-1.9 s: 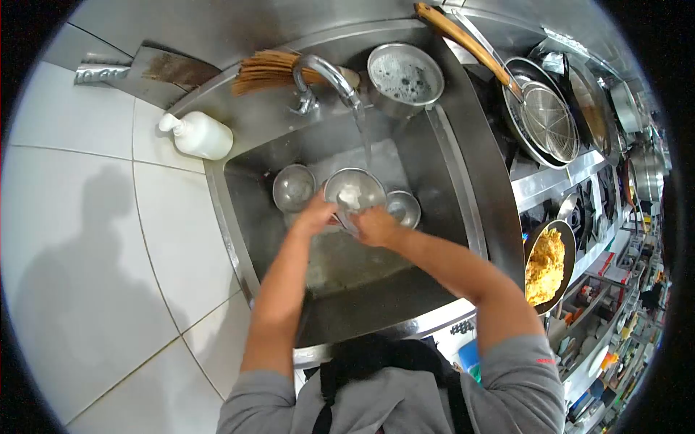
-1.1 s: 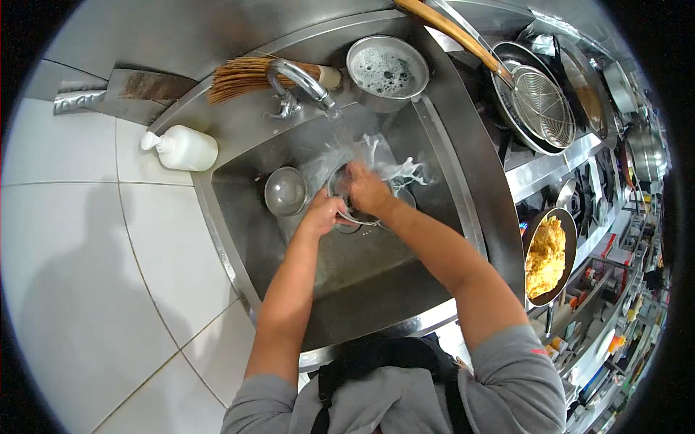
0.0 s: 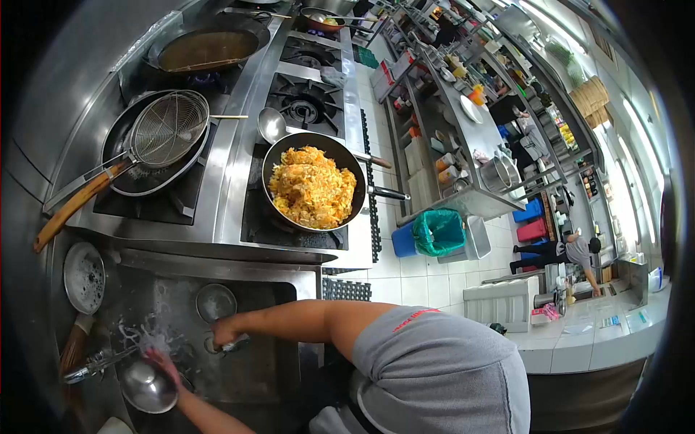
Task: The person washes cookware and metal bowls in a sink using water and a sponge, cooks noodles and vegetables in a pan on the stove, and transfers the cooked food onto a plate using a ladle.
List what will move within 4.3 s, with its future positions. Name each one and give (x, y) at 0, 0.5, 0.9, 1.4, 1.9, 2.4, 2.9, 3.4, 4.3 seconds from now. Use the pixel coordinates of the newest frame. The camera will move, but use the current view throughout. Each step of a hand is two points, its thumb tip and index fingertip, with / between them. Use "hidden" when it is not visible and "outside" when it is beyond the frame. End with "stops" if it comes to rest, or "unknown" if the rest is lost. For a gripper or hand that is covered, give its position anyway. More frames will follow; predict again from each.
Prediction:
small steel bowl: (148, 385) (171, 385) (171, 385) (171, 385) (171, 385) (171, 385) (171, 385) (171, 385) (178, 376)
small steel bowl: (215, 303) (215, 303) (192, 320) (163, 305) (153, 370) (166, 370) (161, 371) (141, 345) (157, 353)
blue-grey sponge: (232, 342) (205, 349) (191, 344) (171, 338) (165, 339) (179, 361) (192, 353) (87, 304) (88, 284)
left hand: (141, 359)/(146, 347) (219, 335)/(229, 332) (212, 328)/(222, 326) (151, 313)/(161, 304) (139, 363)/(157, 359) (155, 369)/(165, 358) (158, 371)/(153, 368) (141, 332)/(143, 326) (191, 379)/(191, 380)
right hand: (222, 341)/(220, 341) (194, 341)/(194, 343) (173, 324)/(181, 348) (164, 340)/(150, 327) (159, 341)/(153, 329) (176, 377)/(160, 357) (171, 353)/(166, 356) (86, 324)/(73, 325) (162, 330)/(161, 326)

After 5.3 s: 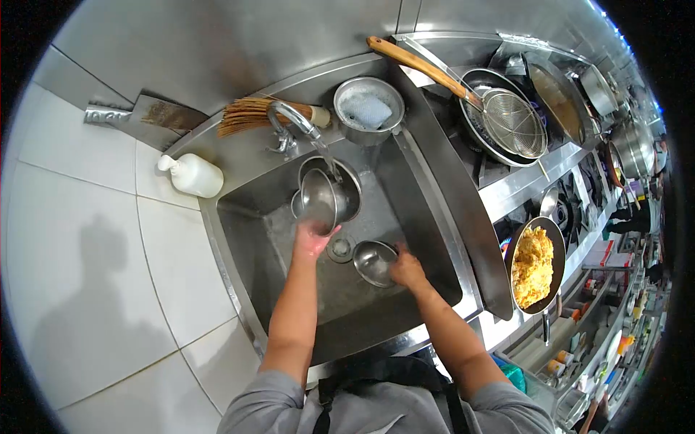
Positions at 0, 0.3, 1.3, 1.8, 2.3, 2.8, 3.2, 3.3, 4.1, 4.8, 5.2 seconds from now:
small steel bowl: (317, 202) (323, 187) (314, 194) (311, 221) (313, 224) (353, 233) (320, 196) (344, 203) (338, 195) (323, 182) (327, 190)
small steel bowl: (375, 263) (381, 261) (385, 245) (355, 199) (332, 185) (331, 239) (324, 211) (346, 215) hidden hidden hidden
small steel bowl: (341, 187) (344, 180) (340, 176) hidden hidden hidden hidden hidden (358, 192) (355, 190) (354, 189)
small steel bowl: (299, 204) (299, 204) (299, 204) (299, 204) (299, 204) (299, 204) (310, 191) (323, 190) (394, 286) stops
left hand: (313, 216)/(319, 209) (333, 211)/(333, 209) (311, 208)/(312, 204) (289, 228)/(291, 217) (294, 232)/(295, 226) (302, 223)/(319, 226) (305, 203)/(305, 202) (316, 199)/(313, 197) (324, 188)/(325, 188) (321, 176)/(330, 170) (318, 180)/(321, 176)
right hand: (392, 261)/(399, 240) (401, 262)/(402, 243) (400, 248)/(406, 228) (365, 197)/(351, 201) (328, 185)/(338, 171) (349, 221)/(356, 213) (341, 185)/(328, 173) (371, 201)/(362, 179) (408, 270)/(404, 259) stops

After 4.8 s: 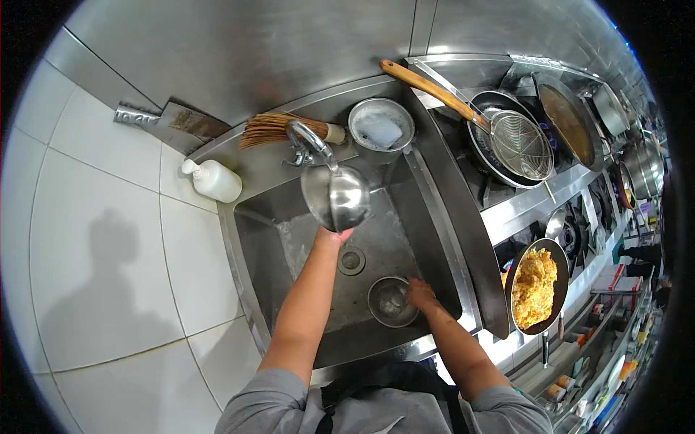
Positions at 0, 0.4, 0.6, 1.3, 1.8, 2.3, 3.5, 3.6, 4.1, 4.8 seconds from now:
small steel bowl: (335, 196) (338, 204) (333, 201) (358, 214) hidden hidden (320, 204) (318, 206) hidden hidden
small steel bowl: (365, 205) (363, 204) (355, 201) hidden hidden hidden (345, 201) (343, 200) hidden hidden
small steel bowl: (393, 301) (395, 300) (394, 300) (385, 278) (357, 238) (309, 199) (398, 223) (396, 219) (349, 220) (364, 209)
left hand: (334, 190)/(343, 185) (331, 194)/(333, 190) (323, 196)/(327, 196) (335, 196)/(328, 198) (323, 223)/(334, 227) (291, 215)/(323, 198) (320, 210)/(325, 208) (317, 208)/(325, 203) (328, 211)/(323, 207) (318, 184)/(317, 171)
right hand: (410, 288)/(409, 278) (411, 286)/(408, 277) (410, 285)/(407, 275) (408, 269)/(409, 263) (362, 224)/(370, 215) (329, 196)/(305, 181) (411, 224)/(414, 218) (410, 219)/(415, 215) (366, 215)/(367, 216) (365, 208)/(366, 203)

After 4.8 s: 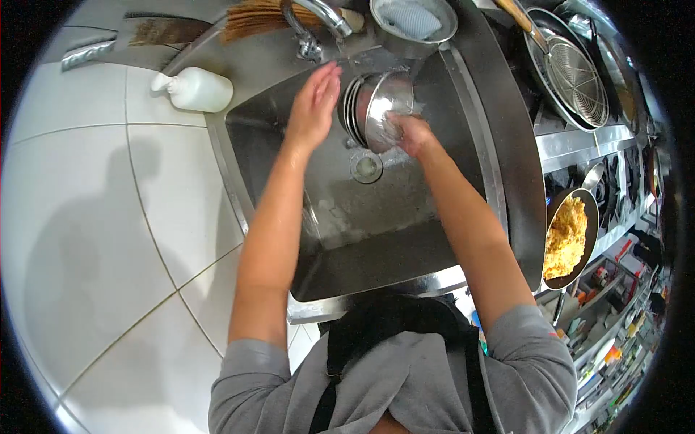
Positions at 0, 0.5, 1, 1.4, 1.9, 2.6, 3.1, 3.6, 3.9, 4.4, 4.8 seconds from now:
small steel bowl: (387, 111) (379, 202) (471, 348) (455, 348) (485, 402) (546, 406) (609, 354) (630, 343) (624, 361) (617, 357) (631, 346)
left hand: (330, 76)/(328, 62) (305, 154)/(298, 121) (253, 280)/(269, 269) (326, 274)/(345, 257) (472, 357)/(482, 332) (539, 380)/(546, 369) (597, 325)/(601, 317) (622, 256)/(618, 252) (616, 236)/(611, 232) (628, 234)/(625, 231) (636, 236)/(631, 234)
right hand: (388, 109)/(389, 104) (458, 171)/(421, 138) (492, 245)/(488, 251) (453, 290)/(444, 285) (495, 361)/(490, 346) (529, 385)/(532, 377) (593, 345)/(593, 339) (616, 339)/(615, 338) (613, 360)/(612, 361) (606, 359)/(605, 358) (633, 305)/(632, 304)

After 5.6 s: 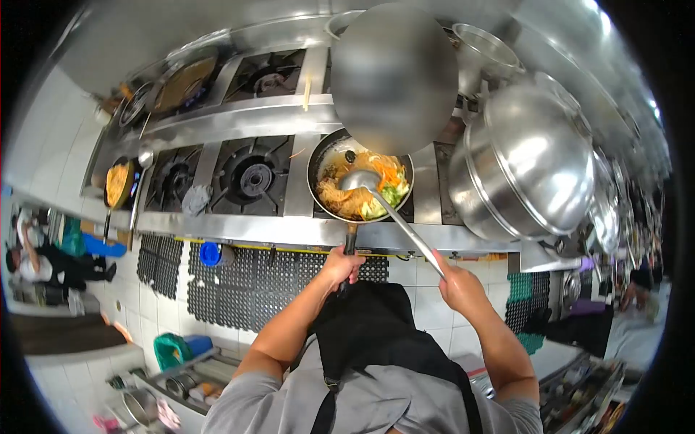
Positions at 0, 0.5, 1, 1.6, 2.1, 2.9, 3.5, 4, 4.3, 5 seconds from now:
red frying pan of noodles and vegetables: (361, 177) (358, 180) (361, 163) stops
long steel ladle: (402, 222) (418, 193) (407, 200) (402, 185) (419, 182) (417, 204) (416, 203) (414, 192) (413, 184) (393, 195)
left hand: (365, 257)/(356, 254) (365, 260)/(356, 260) (349, 231)/(348, 239) (318, 246)/(315, 243) (322, 250)/(334, 257) (342, 229)/(349, 239) (340, 227)/(350, 237) (355, 232)/(360, 242) (361, 232)/(367, 241) (363, 236)/(360, 241)
right hand: (444, 279)/(438, 247) (453, 251)/(451, 222) (443, 264)/(440, 233) (427, 271)/(433, 239) (440, 261)/(447, 233) (436, 279)/(444, 250) (447, 283)/(449, 256) (438, 254)/(444, 235) (428, 251)/(437, 232) (417, 262)/(417, 238)

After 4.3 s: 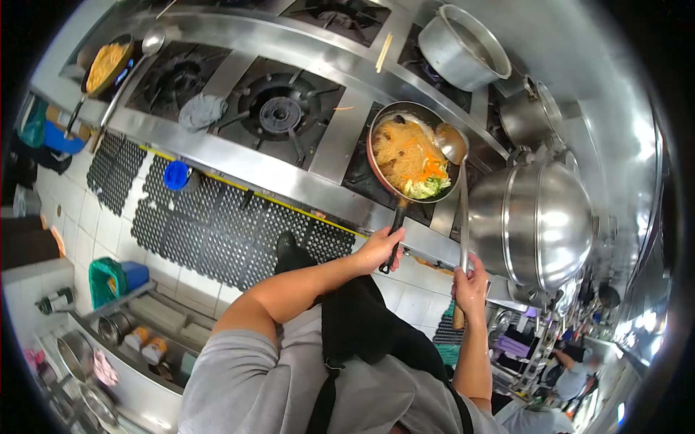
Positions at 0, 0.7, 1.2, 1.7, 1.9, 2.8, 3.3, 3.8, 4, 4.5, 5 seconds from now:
long steel ladle: (464, 202) (455, 208) (441, 207) (458, 210) (440, 222) (494, 228) (491, 203) (485, 203) (493, 219) (474, 224) (484, 225)
right hand: (456, 266)/(465, 252) (457, 278)/(459, 255) (444, 260)/(445, 239) (454, 264)/(465, 245) (432, 282)/(442, 261) (543, 287)/(537, 258) (534, 257)/(528, 233) (529, 255)/(523, 230) (542, 266)/(533, 242) (514, 277)/(510, 253) (505, 293)/(509, 269)

